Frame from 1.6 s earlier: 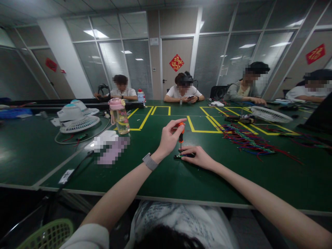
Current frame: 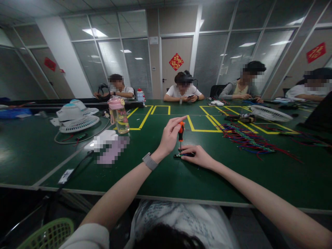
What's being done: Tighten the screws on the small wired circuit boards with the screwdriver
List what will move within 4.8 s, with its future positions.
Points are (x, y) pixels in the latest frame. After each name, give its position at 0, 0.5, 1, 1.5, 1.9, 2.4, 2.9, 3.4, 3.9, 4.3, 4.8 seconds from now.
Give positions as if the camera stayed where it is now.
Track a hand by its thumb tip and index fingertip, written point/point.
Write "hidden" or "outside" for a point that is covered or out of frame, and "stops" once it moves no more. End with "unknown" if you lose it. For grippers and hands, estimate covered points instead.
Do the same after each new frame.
orange and black screwdriver: (181, 136) (179, 136) (182, 137) (182, 137) (181, 137) (181, 137) (180, 136) (180, 136) (180, 137) (180, 136) (166, 126)
left hand: (181, 124)/(187, 119) (181, 124)/(187, 117) (186, 127)/(189, 121) (187, 128)/(189, 121) (185, 126)/(188, 121) (184, 125)/(188, 120) (182, 124)/(186, 118) (179, 124)/(186, 117) (182, 125)/(186, 119) (183, 125)/(182, 117) (173, 120)/(178, 117)
right hand: (182, 158)/(178, 155) (182, 158)/(178, 155) (182, 158)/(178, 155) (182, 158)/(178, 155) (182, 158)/(178, 155) (182, 158)/(178, 155) (182, 158)/(179, 155) (186, 158)/(181, 147) (187, 159)/(182, 157) stops

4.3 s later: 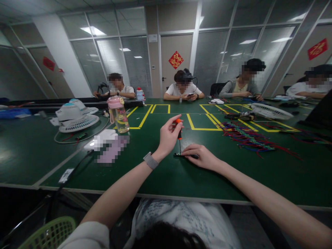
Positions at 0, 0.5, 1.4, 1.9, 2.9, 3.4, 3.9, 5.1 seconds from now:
orange and black screwdriver: (179, 134) (166, 125) (178, 147) (179, 147) (171, 133) (176, 137) stops
small wired circuit board: (179, 154) (179, 155) (184, 154) (185, 153) (185, 158) (259, 160) (270, 160) (269, 162)
left hand: (182, 123)/(182, 116) (173, 119)/(177, 115) (181, 156)/(181, 153) (181, 157)/(179, 152) (177, 130)/(176, 132) (181, 135)/(179, 136) stops
right hand: (187, 157)/(180, 157) (187, 155)/(181, 156) (185, 154)/(182, 156) (187, 151)/(183, 153) (187, 155)/(186, 156) (263, 161)/(258, 160) (280, 162)/(277, 160) (276, 164)/(274, 164)

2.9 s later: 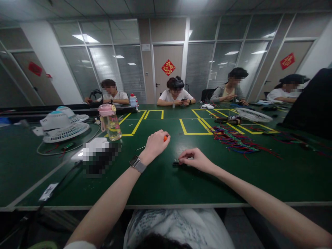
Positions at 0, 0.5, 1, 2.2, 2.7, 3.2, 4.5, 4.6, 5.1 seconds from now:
orange and black screwdriver: (164, 139) (169, 143) (169, 144) (170, 144) (171, 145) stops
small wired circuit board: (177, 164) (250, 164) (259, 162) (257, 163) (255, 163) (256, 163) (257, 157) (257, 157) (253, 153)
left hand: (169, 136)/(169, 138) (173, 141)/(172, 142) (174, 142)/(172, 143) (174, 143)/(173, 144) (175, 144)/(173, 145) (175, 144)/(174, 146) stops
right hand: (180, 161)/(179, 162) (249, 162)/(246, 162) (264, 163)/(262, 161) (261, 165)/(260, 165) (261, 164)/(261, 166) (263, 163)/(261, 168) (261, 160)/(257, 153) (260, 160)/(256, 153) (268, 145)/(263, 137)

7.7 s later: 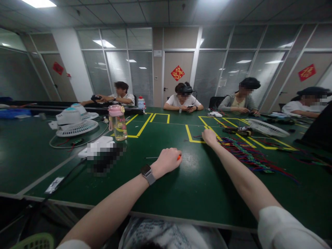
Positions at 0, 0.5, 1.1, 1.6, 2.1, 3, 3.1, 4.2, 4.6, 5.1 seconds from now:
small wired circuit board: (203, 138) (193, 136) (179, 175) (178, 176) (178, 176) (178, 176) (178, 176) (178, 174) stops
left hand: (182, 157)/(180, 159) (182, 156)/(180, 158) (181, 131)/(176, 145) (180, 133)/(176, 146) (186, 137)/(188, 144) (184, 138)/(189, 136) (185, 139)/(191, 134) (187, 141)/(191, 140) (186, 140)/(190, 139) (185, 139)/(191, 133)
right hand: (202, 133)/(205, 134) (193, 137)/(191, 135) (184, 177)/(179, 165) (182, 179)/(177, 169) (182, 179)/(177, 170) (183, 179)/(179, 176) (182, 179)/(178, 176) (180, 175)/(176, 173) (182, 175)/(177, 171) (182, 174)/(178, 171)

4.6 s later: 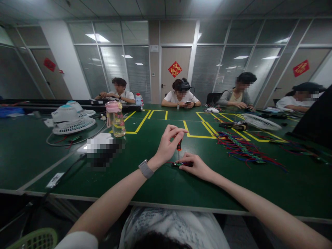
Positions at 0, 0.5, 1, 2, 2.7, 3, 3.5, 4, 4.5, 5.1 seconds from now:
left hand: (183, 133)/(188, 133) (182, 133)/(188, 127) (189, 133)/(197, 130) (186, 133)/(191, 130) (188, 134)/(190, 132) (186, 132)/(193, 128) (189, 134)/(192, 132) (190, 137)/(193, 134) (189, 135)/(193, 134) (188, 133)/(194, 130)

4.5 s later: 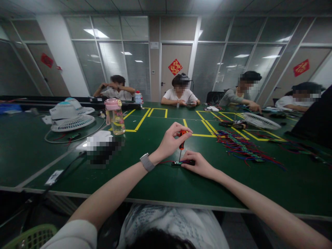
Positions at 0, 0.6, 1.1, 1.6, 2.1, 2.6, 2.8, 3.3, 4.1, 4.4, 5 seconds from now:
left hand: (190, 133)/(193, 132) (188, 131)/(194, 128) (187, 131)/(193, 128) (186, 131)/(192, 127) (190, 134)/(192, 131) (190, 134)/(192, 130) (187, 131)/(194, 127) (186, 132)/(190, 130) (188, 133)/(191, 127) stops

